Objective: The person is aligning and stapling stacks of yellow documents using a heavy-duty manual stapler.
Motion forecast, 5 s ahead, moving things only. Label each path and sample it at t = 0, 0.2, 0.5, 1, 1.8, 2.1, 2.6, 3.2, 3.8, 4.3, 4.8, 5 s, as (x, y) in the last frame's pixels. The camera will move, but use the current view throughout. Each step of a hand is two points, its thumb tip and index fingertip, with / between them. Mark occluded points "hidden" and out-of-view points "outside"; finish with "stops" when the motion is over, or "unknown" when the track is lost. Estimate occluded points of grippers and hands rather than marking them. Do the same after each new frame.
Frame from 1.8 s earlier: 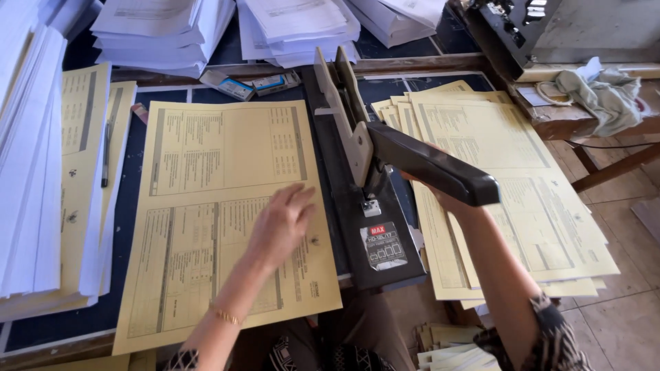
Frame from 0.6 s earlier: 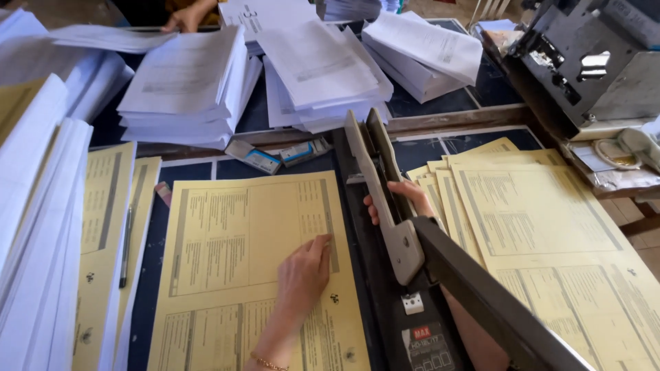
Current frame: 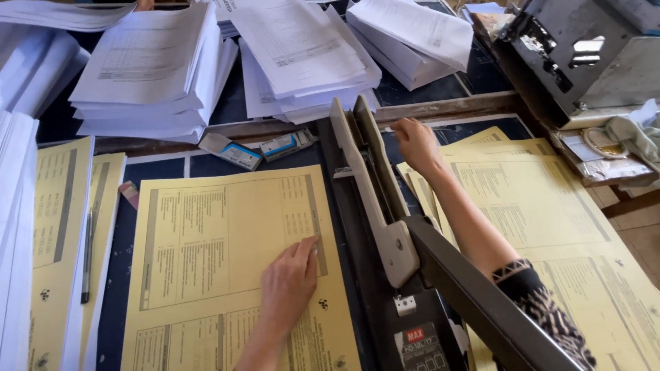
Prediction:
yellow printed document set: (235, 304) (235, 304) (235, 304) (235, 304) (233, 297) (235, 297) (284, 366) (359, 318) (157, 335) (194, 289) (289, 347) (340, 308)
left hand: (314, 251)/(317, 242) (314, 253)/(317, 245) (311, 250)/(314, 243) outside outside outside outside outside/(251, 356) outside outside outside outside/(252, 355)
right hand: (399, 134)/(392, 128) (391, 140)/(380, 132) (401, 120)/(401, 117) (376, 133)/(374, 136) outside outside outside outside/(472, 368) outside outside/(369, 328) outside/(403, 358) outside/(460, 345)

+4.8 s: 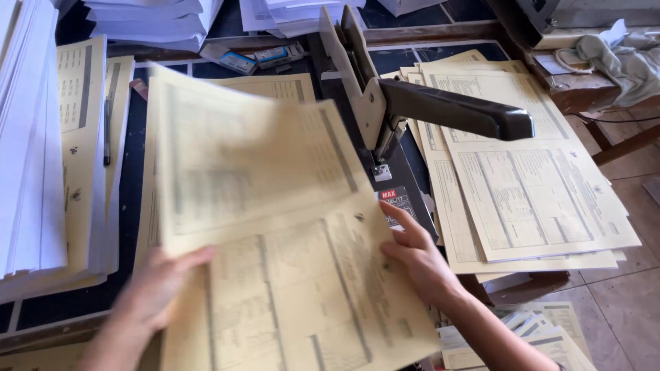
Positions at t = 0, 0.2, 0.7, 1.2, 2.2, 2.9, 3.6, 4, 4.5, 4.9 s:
yellow printed document set: (284, 225) (329, 198) (338, 181) (338, 180) (343, 178) (409, 168) (408, 168) (415, 164) (405, 174) (408, 172)
left hand: (218, 250)/(212, 232) (273, 222)/(251, 210) (290, 193)/(295, 158) (286, 195)/(285, 162) (282, 187)/(242, 141) (346, 172)/(321, 136) (338, 171)/(319, 134) (337, 171)/(319, 137) (338, 170)/(324, 138) (337, 171)/(325, 143)
right hand: (384, 246)/(378, 204) (425, 235)/(427, 200) (435, 206)/(437, 181) (502, 53)/(490, 63) (417, 126)/(409, 92) (489, 188)/(490, 187) (484, 28)/(455, 31) (407, 173)/(402, 121) (438, 73)/(419, 71) (443, 305)/(428, 337)

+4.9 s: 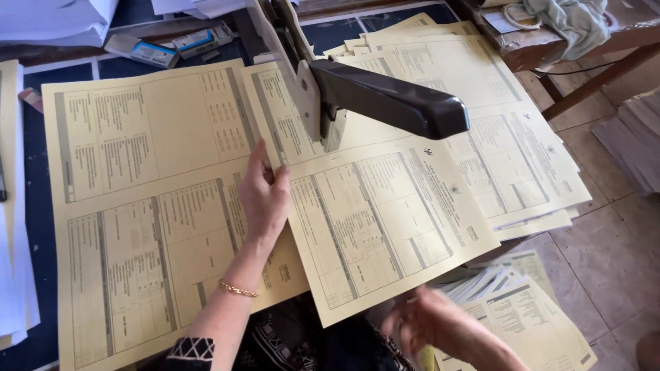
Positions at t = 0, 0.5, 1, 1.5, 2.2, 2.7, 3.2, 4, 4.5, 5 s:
yellow printed document set: (363, 157) (482, 126) (465, 122) stops
yellow printed document set: (160, 188) (160, 188) (173, 185) (174, 183) (202, 214) (275, 235) (119, 196) (120, 194) (299, 184) (298, 174)
left hand: (284, 168)/(267, 138) (265, 320)/(261, 251) (218, 306)/(226, 249) (205, 314)/(214, 241) (277, 349)/(272, 307) (191, 323)/(156, 268) outside outside (224, 192)/(204, 192) (225, 176)/(215, 137)
right hand: (410, 292)/(400, 324) (527, 230)/(523, 242) (378, 316)/(383, 329) (311, 293)/(310, 309) (291, 228)/(284, 220) (366, 259)/(358, 245) (281, 213)/(283, 198) (276, 185)/(281, 178) (390, 203)/(390, 173) (390, 186)/(390, 159)

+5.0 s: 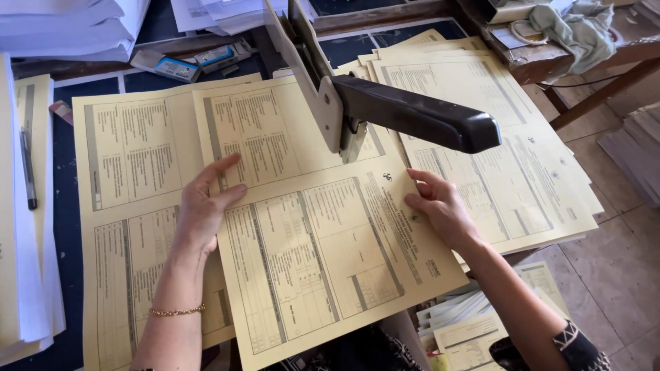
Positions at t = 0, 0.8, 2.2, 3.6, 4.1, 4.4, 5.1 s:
small strip of staples: hidden hidden hidden hidden (280, 29) (309, 73) (314, 79)
left hand: (244, 187)/(235, 150) (242, 195)/(230, 158) (239, 189)/(192, 143) (242, 190)/(197, 152) stops
right hand: (404, 198)/(403, 172) (373, 178)/(366, 106) (319, 36)/(294, 23) (238, 67)/(233, 73) (285, 26)/(276, 21) (320, 83)/(313, 76) (320, 81)/(316, 72)

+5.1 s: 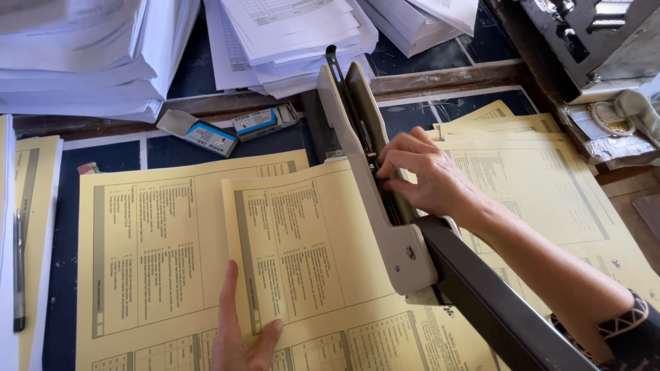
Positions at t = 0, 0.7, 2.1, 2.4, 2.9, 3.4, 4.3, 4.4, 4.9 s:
heavy-duty black and grey stapler: (415, 260) (415, 260) (415, 260) (415, 260) (423, 275) (425, 282) (408, 243) (408, 243) (415, 255)
yellow printed document set: (349, 319) (354, 328) (361, 349) (373, 362) (365, 364) (367, 358) (446, 322) (448, 321) (452, 318)
left hand: (279, 322)/(229, 263) (280, 322)/(232, 263) (284, 329)/(235, 261) (285, 341)/(236, 274) (284, 343)/(220, 276) (281, 339)/(223, 274) (357, 300)/(323, 252) (358, 299)/(323, 252) (360, 295)/(324, 250)
right hand: (384, 183)/(382, 175) (459, 184)/(390, 195) (378, 141)/(363, 123) (551, 335)/(496, 238) outside/(486, 359) outside/(507, 244) (569, 301)/(569, 288) (634, 305)/(616, 304) outside/(486, 289)

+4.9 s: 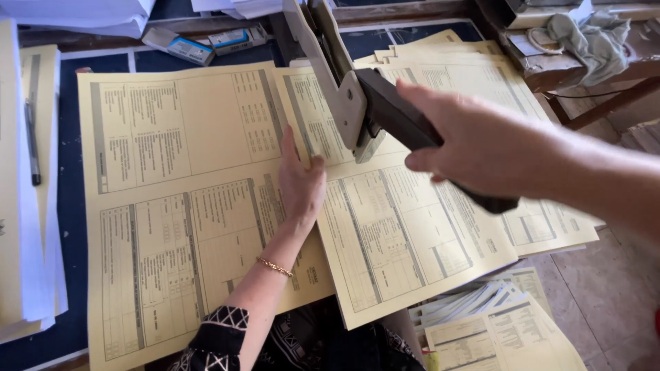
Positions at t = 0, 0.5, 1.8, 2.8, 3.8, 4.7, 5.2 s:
yellow printed document set: (392, 165) (395, 160) (515, 144) (483, 151) stops
yellow printed document set: (190, 185) (190, 185) (200, 188) (259, 269) (153, 152) (324, 179) (317, 179)
left hand: (320, 158)/(289, 124) (322, 162)/(288, 127) (265, 306)/(273, 263) outside/(136, 347) (50, 257)/(17, 229) (259, 199)/(246, 188) (258, 198)/(252, 158)
right hand: (411, 166)/(395, 91) (391, 201)/(378, 146) (561, 260)/(569, 278) (368, 271)/(360, 264) (311, 168)/(307, 139) (431, 204)/(427, 184) (466, 115)/(456, 110)

